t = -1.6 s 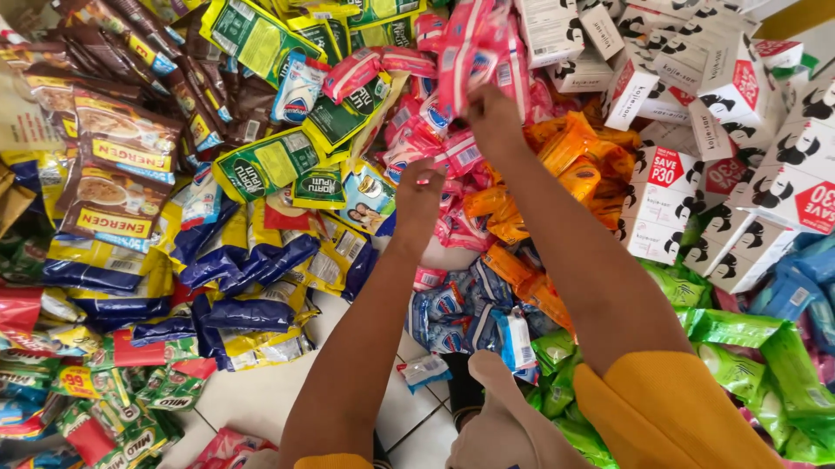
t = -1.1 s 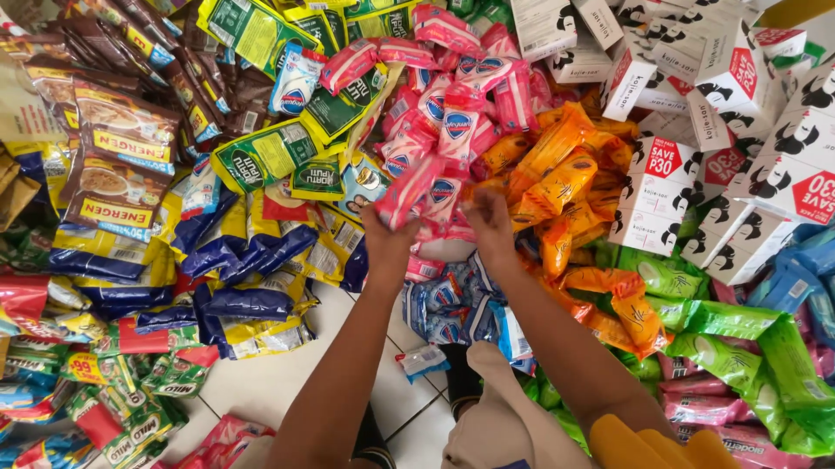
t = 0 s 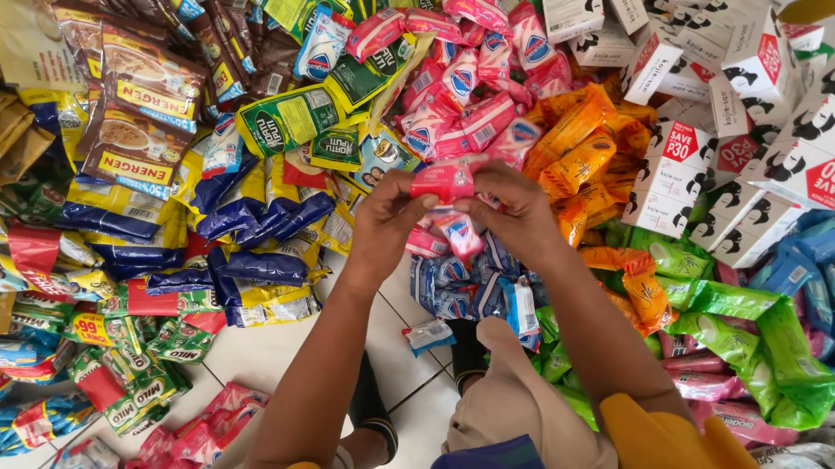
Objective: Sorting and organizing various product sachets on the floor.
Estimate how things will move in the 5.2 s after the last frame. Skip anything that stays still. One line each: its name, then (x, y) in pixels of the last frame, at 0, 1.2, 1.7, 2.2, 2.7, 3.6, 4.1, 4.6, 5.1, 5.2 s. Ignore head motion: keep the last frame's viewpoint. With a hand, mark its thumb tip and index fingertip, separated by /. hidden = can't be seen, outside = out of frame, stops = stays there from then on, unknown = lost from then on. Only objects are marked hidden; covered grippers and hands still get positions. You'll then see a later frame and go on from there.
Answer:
pink Safeguard soap sachet strip: (446, 195) (415, 225) (416, 211) (430, 221) (432, 239) (420, 198) (403, 219) (403, 224) (480, 255) (521, 245)
pink Safeguard soap sachet strip: hidden (457, 90) (468, 69) (477, 144) (476, 148) (464, 156) (444, 183) (459, 273) (460, 329) (465, 319)
left hand: (434, 202)/(429, 196) (436, 248)/(437, 222) (439, 222)/(436, 204) (447, 227)/(443, 210) (449, 248)/(445, 229) (436, 211)/(431, 188) (417, 250)/(422, 216) (404, 300)/(415, 233) (432, 348)/(467, 260) (471, 321)/(494, 239)
right hand: (462, 210)/(462, 190) (467, 100)/(476, 85) (471, 138)/(467, 127) (463, 280)/(461, 253) (461, 181)/(486, 150) (466, 239)/(483, 199) (482, 268)/(489, 241) (542, 249)/(501, 219) (462, 252)/(441, 219) (461, 248)/(434, 205)

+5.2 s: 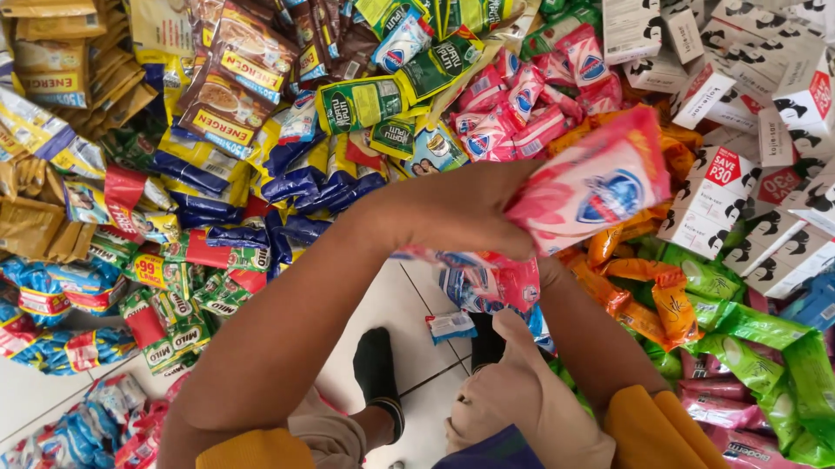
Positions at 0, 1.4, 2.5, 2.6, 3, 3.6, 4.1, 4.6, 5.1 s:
pink Safeguard soap sachet strip: (581, 195) (456, 170) (203, 287) (192, 336) outside outside outside outside outside
pink Safeguard soap sachet strip: (509, 276) (505, 166) (253, 296) (232, 347) outside outside outside outside outside
left hand: (530, 252)/(553, 195) (482, 208)/(476, 165) (218, 352)/(226, 288) (209, 400)/(213, 336) outside outside outside outside outside
right hand: (509, 219)/(485, 185) (539, 140)/(521, 133) (247, 285)/(255, 260) (218, 352)/(228, 315) outside outside outside (270, 467)/(268, 424) outside/(221, 453)

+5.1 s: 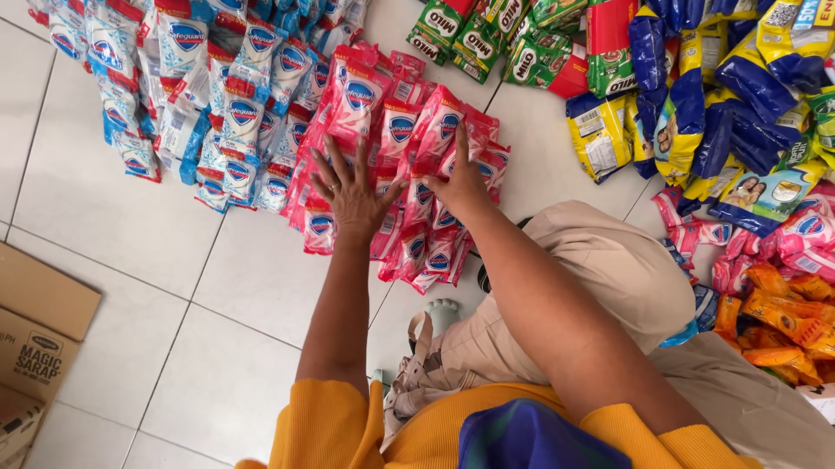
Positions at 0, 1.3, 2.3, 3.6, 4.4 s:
pink Safeguard soap sachet strip: (428, 163) (437, 178) stops
pink Safeguard soap sachet strip: (463, 202) (467, 180) hidden hidden hidden
left hand: (408, 181)/(359, 137) (436, 280)/(459, 258) outside (818, 333)/(824, 329) (816, 331)/(790, 329)
right hand: (424, 182)/(464, 123) (462, 187)/(480, 131) outside outside (815, 382)/(817, 368)

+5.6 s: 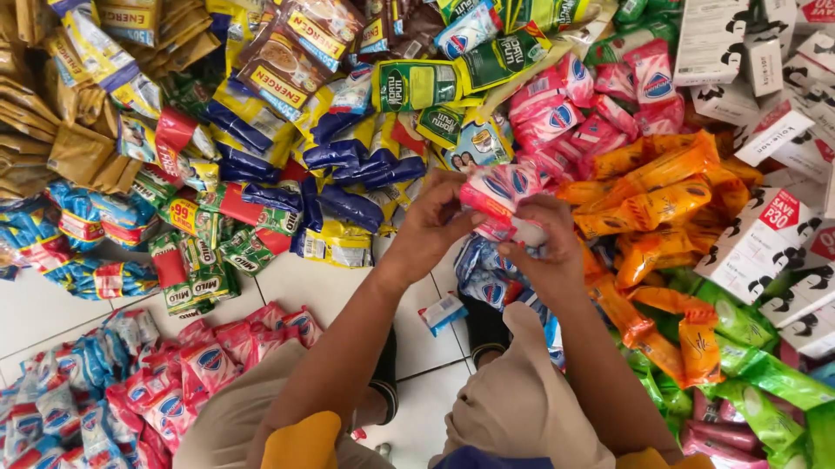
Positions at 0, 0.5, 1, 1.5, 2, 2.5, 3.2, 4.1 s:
pink Safeguard soap sachet strip: (502, 198) (491, 219) (481, 239) (482, 227) (404, 244) (302, 333) (331, 377) (320, 368)
left hand: (484, 225)/(485, 199) (584, 237)/(584, 220) (501, 180)/(487, 166) (503, 154)/(504, 158) (357, 179)/(351, 171) (349, 376)/(284, 349) (365, 426)/(342, 391) (337, 395)/(311, 386)
right hand: (501, 252)/(523, 212) (479, 220)/(461, 194) (443, 216)/(429, 184) (418, 260)/(409, 242) (398, 248)/(394, 212) (286, 362)/(266, 325) (289, 352)/(284, 323) (313, 356)/(304, 331)

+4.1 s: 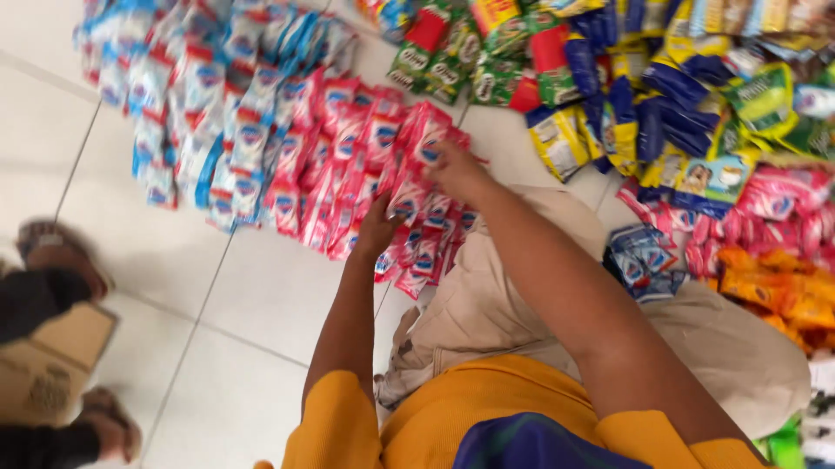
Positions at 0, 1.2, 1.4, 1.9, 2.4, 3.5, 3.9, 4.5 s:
left hand: (403, 214)/(388, 188) outside outside outside outside outside outside outside
right hand: (426, 169)/(434, 143) outside outside outside outside outside outside outside

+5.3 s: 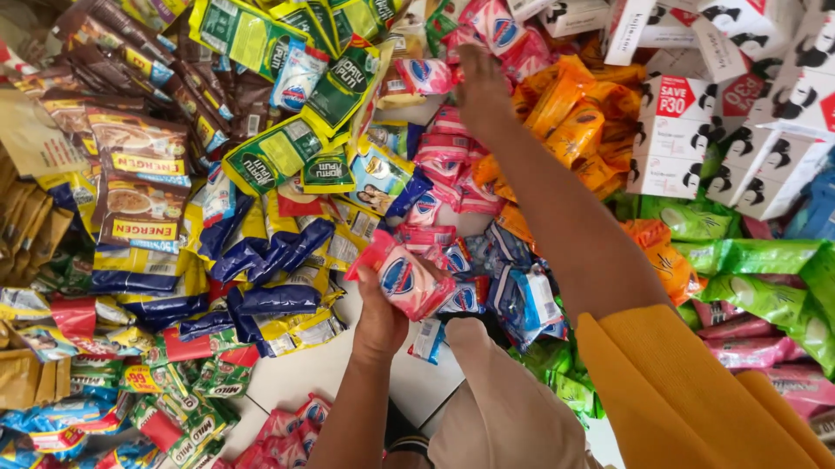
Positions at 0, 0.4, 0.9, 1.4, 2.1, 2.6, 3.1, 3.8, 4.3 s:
pink Safeguard soap sachet strip: (404, 276) (392, 267) (413, 307) (407, 327) outside outside outside outside outside
pink Safeguard soap sachet strip: (431, 76) (444, 147) (442, 232) (448, 270) outside outside outside outside outside
left hand: (357, 275)/(413, 258) (395, 273)/(392, 241) (423, 312)/(423, 292) (416, 336)/(415, 304) outside/(199, 462) outside outside outside outside
right hand: (458, 96)/(460, 58) (473, 153)/(456, 123) (442, 321)/(426, 296) (459, 311)/(456, 282) outside outside outside outside outside

